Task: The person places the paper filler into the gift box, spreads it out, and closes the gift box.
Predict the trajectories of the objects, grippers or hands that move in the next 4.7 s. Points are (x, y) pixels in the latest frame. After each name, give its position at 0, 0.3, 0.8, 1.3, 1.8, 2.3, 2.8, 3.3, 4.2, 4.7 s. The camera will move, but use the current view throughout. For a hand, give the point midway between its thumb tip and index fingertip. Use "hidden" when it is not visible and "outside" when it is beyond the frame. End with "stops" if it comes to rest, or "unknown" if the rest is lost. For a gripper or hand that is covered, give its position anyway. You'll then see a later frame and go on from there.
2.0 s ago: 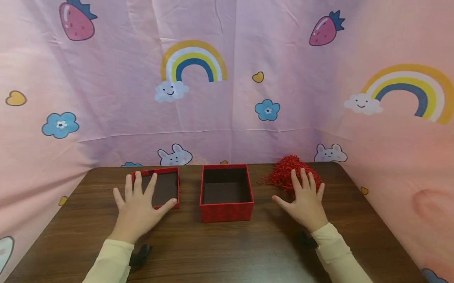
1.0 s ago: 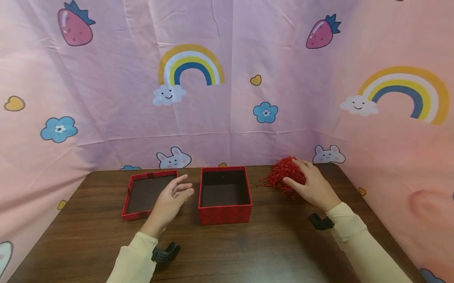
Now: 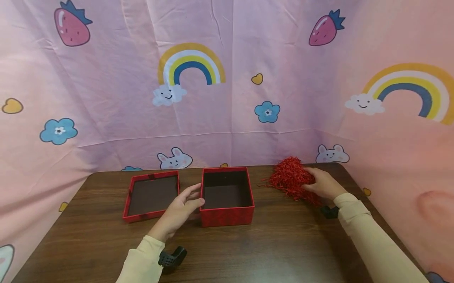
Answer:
clump of red shredded paper: (292, 171) (292, 172) (293, 172) (295, 171) (300, 166) (302, 164) (303, 161) (305, 153) (310, 142) (312, 128)
right hand: (294, 177) (296, 178) (298, 176) (301, 172) (303, 165) (305, 161) (306, 158) (308, 150) (315, 137) (316, 123)

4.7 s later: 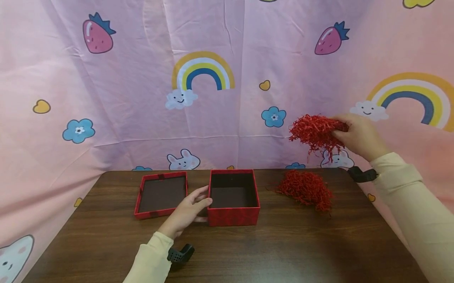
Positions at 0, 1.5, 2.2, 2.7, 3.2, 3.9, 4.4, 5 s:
clump of red shredded paper: (316, 131) (233, 167) (223, 187) (223, 193) (225, 195) (233, 196) stops
right hand: (320, 127) (236, 160) (223, 186) (220, 196) (220, 203) (252, 178) (297, 179) (304, 185)

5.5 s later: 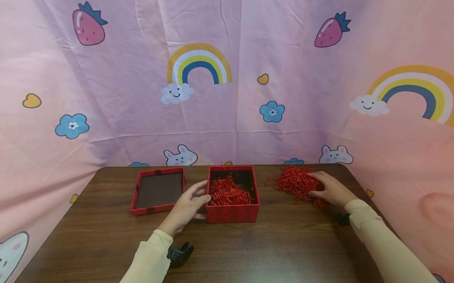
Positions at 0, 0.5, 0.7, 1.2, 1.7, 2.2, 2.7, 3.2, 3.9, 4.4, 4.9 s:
clump of red shredded paper: (299, 183) (298, 184) (298, 184) (299, 185) (300, 183) (305, 180) (310, 175) (314, 168) (320, 153) (307, 148) (279, 148)
right hand: (300, 183) (303, 185) (304, 185) (304, 183) (305, 179) (307, 173) (311, 167) (316, 159) (324, 143) (312, 138) (283, 134)

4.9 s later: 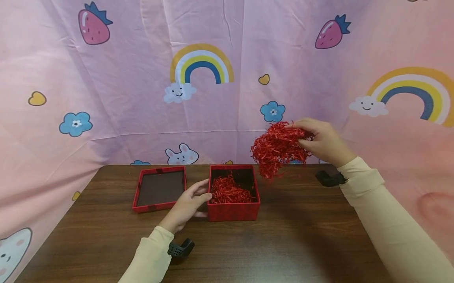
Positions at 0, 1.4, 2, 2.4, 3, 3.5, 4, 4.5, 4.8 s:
clump of red shredded paper: (280, 146) (227, 186) (222, 190) (224, 189) (233, 189) stops
right hand: (284, 134) (224, 184) (218, 197) (221, 191) (284, 164) (302, 172) (306, 179) (300, 176) (279, 167)

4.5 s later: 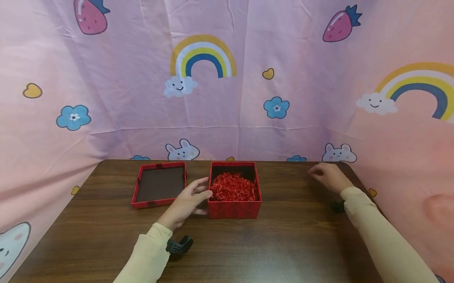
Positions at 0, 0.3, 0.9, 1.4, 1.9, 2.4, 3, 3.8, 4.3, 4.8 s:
left hand: (203, 185) (204, 185) (204, 185) (204, 185) (204, 185) (204, 185) (204, 185) (158, 159) (116, 171) (133, 183)
right hand: (303, 174) (281, 165) (231, 177) (226, 183) (255, 173) (251, 179) stops

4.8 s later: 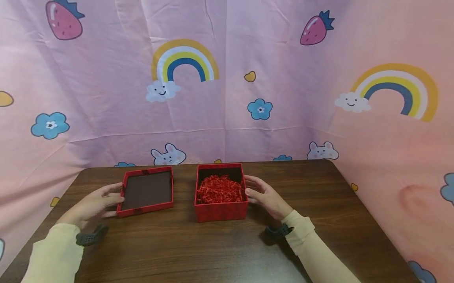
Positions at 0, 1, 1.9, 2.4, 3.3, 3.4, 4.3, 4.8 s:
red gift box lid with ribbon bow: (146, 191) (154, 176) (197, 155) (220, 161) (227, 154) (228, 153) (229, 168) (223, 171)
left hand: (117, 191) (124, 176) (163, 154) (184, 157) (192, 163) (193, 164) (196, 176) (193, 179)
right hand: (237, 183) (236, 183) (239, 180) (242, 170) (248, 167) (249, 167) (245, 172) (238, 176)

